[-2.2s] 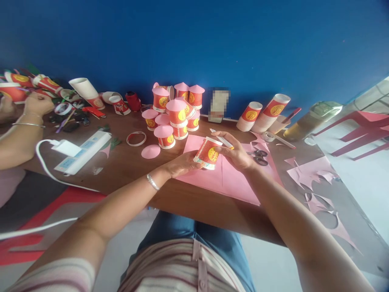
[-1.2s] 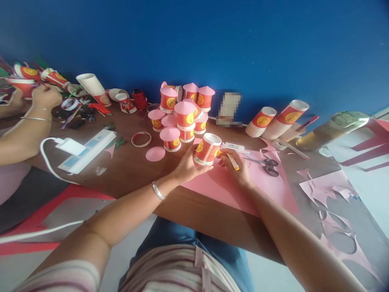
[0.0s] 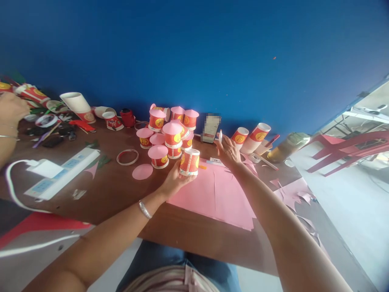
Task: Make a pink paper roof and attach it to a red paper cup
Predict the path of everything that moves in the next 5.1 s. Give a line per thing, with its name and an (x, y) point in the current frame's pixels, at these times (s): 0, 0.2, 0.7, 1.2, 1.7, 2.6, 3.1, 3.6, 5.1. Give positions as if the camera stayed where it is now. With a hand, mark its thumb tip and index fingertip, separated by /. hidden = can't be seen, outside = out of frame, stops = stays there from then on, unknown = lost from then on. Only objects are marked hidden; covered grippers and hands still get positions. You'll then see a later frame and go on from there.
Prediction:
red paper cup: (190, 162) (190, 162) (191, 162) (190, 163) (192, 165) (196, 178) stops
slim white pen: (220, 138) (220, 132) (218, 127) (219, 130) (215, 165) (211, 171) (219, 165) (223, 162) (214, 165)
left hand: (196, 175)/(192, 162) (197, 175)/(192, 162) (198, 175)/(194, 159) (196, 175)/(193, 159) (199, 179)/(195, 162) (203, 193)/(204, 170) (200, 187)/(200, 166) (204, 168)/(203, 165) (207, 164)/(204, 164)
right hand: (220, 147)/(214, 142) (220, 141)/(213, 135) (219, 135)/(212, 130) (220, 139)/(213, 133) (202, 171)/(206, 160) (200, 184)/(202, 165) (214, 165)/(211, 160) (218, 163)/(219, 163) (212, 168)/(211, 168)

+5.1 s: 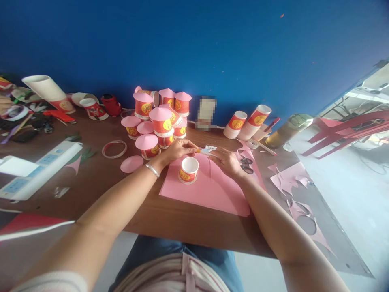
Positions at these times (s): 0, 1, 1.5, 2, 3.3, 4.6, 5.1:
left hand: (201, 153)/(199, 153) (197, 149)/(197, 149) (196, 149)/(195, 150) (197, 149)/(196, 149) (160, 180)/(162, 168) (193, 180)/(205, 159) (199, 158)/(202, 152)
right hand: (207, 157)/(206, 157) (214, 155)/(214, 157) (232, 136)/(229, 134) (252, 147)/(247, 146) (227, 153)/(224, 148) (215, 148)/(211, 148) (216, 149)/(216, 145)

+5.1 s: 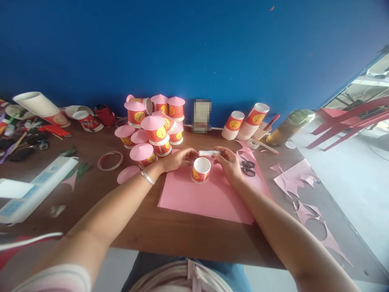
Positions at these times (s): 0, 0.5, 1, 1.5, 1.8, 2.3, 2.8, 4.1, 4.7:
white glue tube: (209, 152) (202, 154) (199, 142) (215, 152) (216, 151) (222, 154) (221, 164) (207, 155) (233, 155)
left hand: (197, 164)/(200, 157) (198, 154)/(199, 150) (192, 140)/(195, 141) (206, 150)/(205, 157) (211, 161)/(208, 156) (220, 168)/(210, 151) (218, 176)/(211, 172) (206, 153)/(199, 156) (205, 179)/(202, 152)
right hand: (213, 154)/(214, 149) (211, 153)/(210, 153) (220, 148)/(222, 147) (212, 158)/(209, 146) (216, 153)/(210, 150) (224, 156)/(214, 155) (226, 168)/(214, 164) (210, 163)/(207, 173) (233, 153)/(230, 153)

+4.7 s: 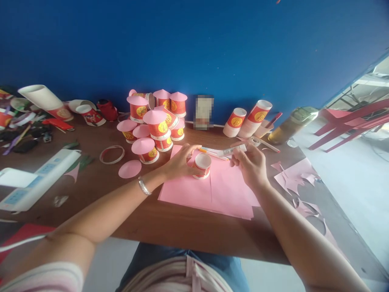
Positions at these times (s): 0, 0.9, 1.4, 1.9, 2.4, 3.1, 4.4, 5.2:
white glue tube: (234, 150) (226, 160) (228, 158) (226, 156) (221, 149) (216, 145) (206, 143) (212, 144)
left hand: (206, 173)/(203, 147) (208, 177)/(206, 161) (207, 177)/(206, 162) (207, 177)/(207, 163) (207, 176)/(209, 161) (207, 176)/(207, 161) (208, 176)/(206, 162) (207, 176)/(206, 164)
right hand: (234, 147)/(231, 148) (216, 162)/(217, 161) (217, 159)/(218, 160) (214, 158)/(217, 162) (209, 150)/(217, 156) (206, 148)/(218, 154) (199, 148)/(210, 152) (201, 149)/(205, 150)

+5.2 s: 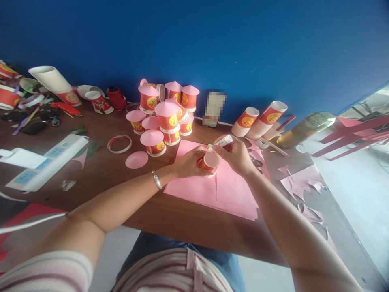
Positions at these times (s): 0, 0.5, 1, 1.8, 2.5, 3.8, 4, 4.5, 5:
white glue tube: (223, 142) (213, 146) (211, 143) (213, 151) (227, 153) (220, 168) (219, 170) (223, 167) (225, 164)
right hand: (211, 146)/(215, 147) (206, 150)/(210, 150) (204, 148)/(209, 150) (206, 155)/(210, 156) (215, 157)/(216, 156) (213, 165)/(213, 164) (213, 168)/(213, 167) (216, 165)/(216, 164) (217, 162)/(219, 161)

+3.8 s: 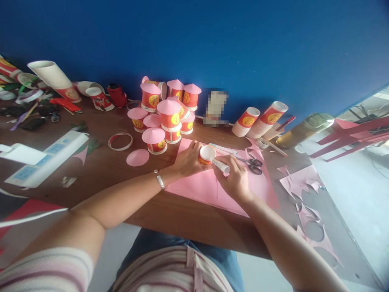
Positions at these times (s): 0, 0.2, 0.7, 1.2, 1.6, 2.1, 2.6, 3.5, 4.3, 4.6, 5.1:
white glue tube: (221, 166) (221, 168) (225, 166) (226, 162) (229, 161) (235, 160) (233, 162) (223, 170) (225, 173) (227, 170) (233, 165)
left hand: (210, 166)/(205, 151) (210, 166)/(204, 150) (212, 167)/(205, 149) (213, 167)/(205, 151) (214, 168)/(205, 150) (210, 165)/(205, 150) (210, 168)/(211, 147) (212, 169)/(204, 153) (215, 170)/(204, 152) (216, 172)/(207, 147) (214, 167)/(205, 141)
right hand: (215, 164)/(215, 162) (215, 167)/(215, 166) (217, 163)/(218, 163) (218, 161)/(220, 160) (221, 160)/(223, 159) (224, 159)/(226, 158) (223, 161)/(225, 160) (216, 166)/(217, 166) (217, 168)/(218, 169) (219, 167)/(220, 167) (224, 164)/(229, 163)

